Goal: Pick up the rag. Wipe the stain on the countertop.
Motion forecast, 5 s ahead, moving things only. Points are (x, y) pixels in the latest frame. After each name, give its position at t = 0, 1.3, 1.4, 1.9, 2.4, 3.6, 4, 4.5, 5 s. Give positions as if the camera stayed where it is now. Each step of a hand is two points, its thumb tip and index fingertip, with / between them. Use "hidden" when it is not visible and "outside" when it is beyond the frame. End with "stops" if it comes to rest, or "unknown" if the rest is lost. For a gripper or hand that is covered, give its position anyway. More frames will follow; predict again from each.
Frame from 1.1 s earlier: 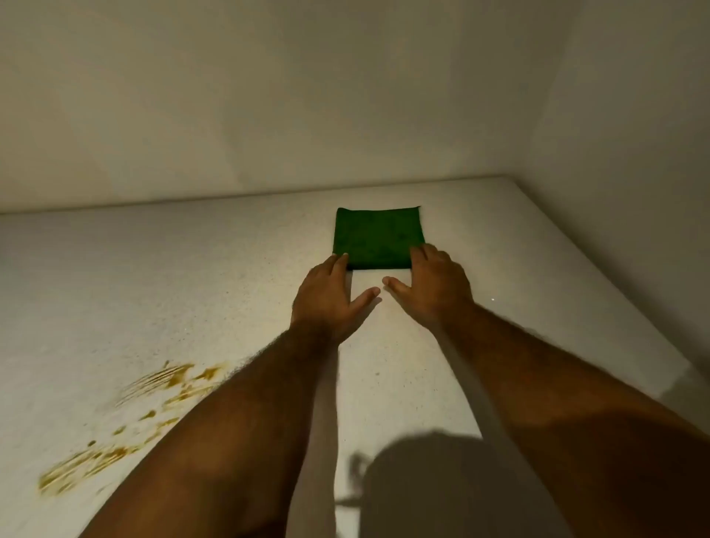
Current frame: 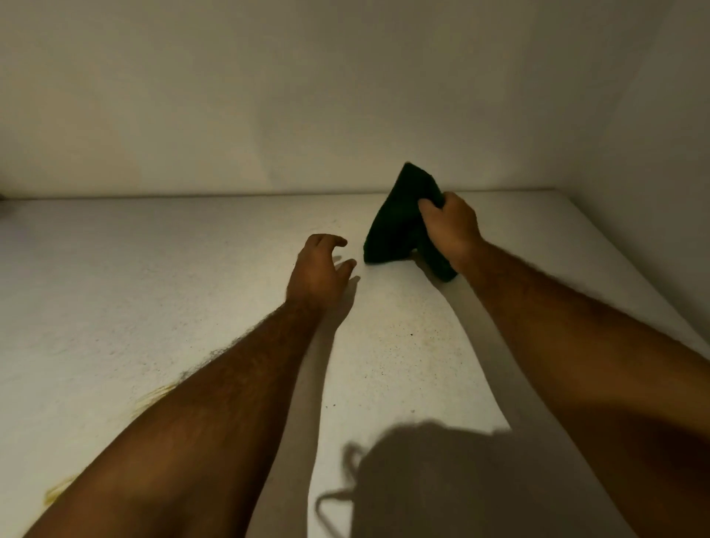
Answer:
green folded rag: (406, 222) (126, 509) (166, 477) (102, 469) outside (170, 524) outside (245, 406) (222, 466)
left hand: (348, 263)/(340, 245) outside outside outside outside (2, 444)/(8, 399) outside outside outside
right hand: (415, 202)/(420, 211) (140, 458)/(210, 408) (179, 417)/(225, 377) (65, 457)/(111, 398) outside/(186, 478) (118, 482)/(189, 414) outside (202, 377)/(263, 342) (193, 427)/(255, 375)

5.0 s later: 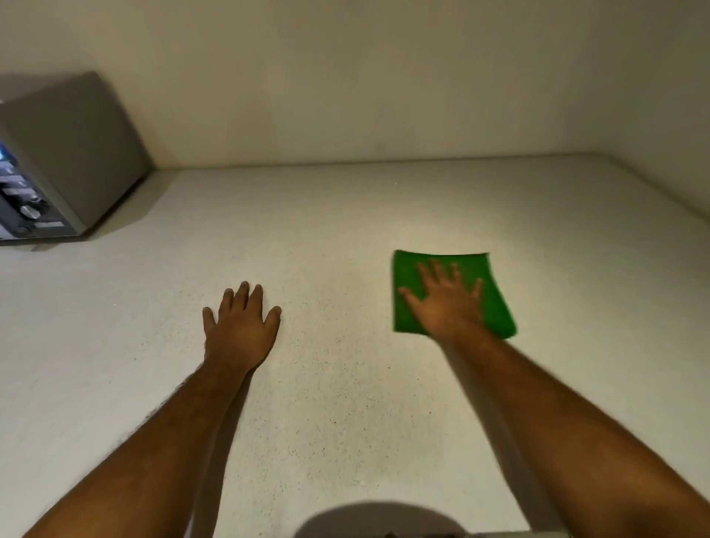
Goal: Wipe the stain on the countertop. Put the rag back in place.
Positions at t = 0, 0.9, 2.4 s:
green folded rag: (449, 294) (423, 302) (509, 193)
left hand: (273, 307)/(255, 286) (398, 282)/(383, 281) (496, 200)/(490, 191)
right hand: (410, 285)/(432, 260) (447, 285)/(459, 283) (525, 198)/(528, 190)

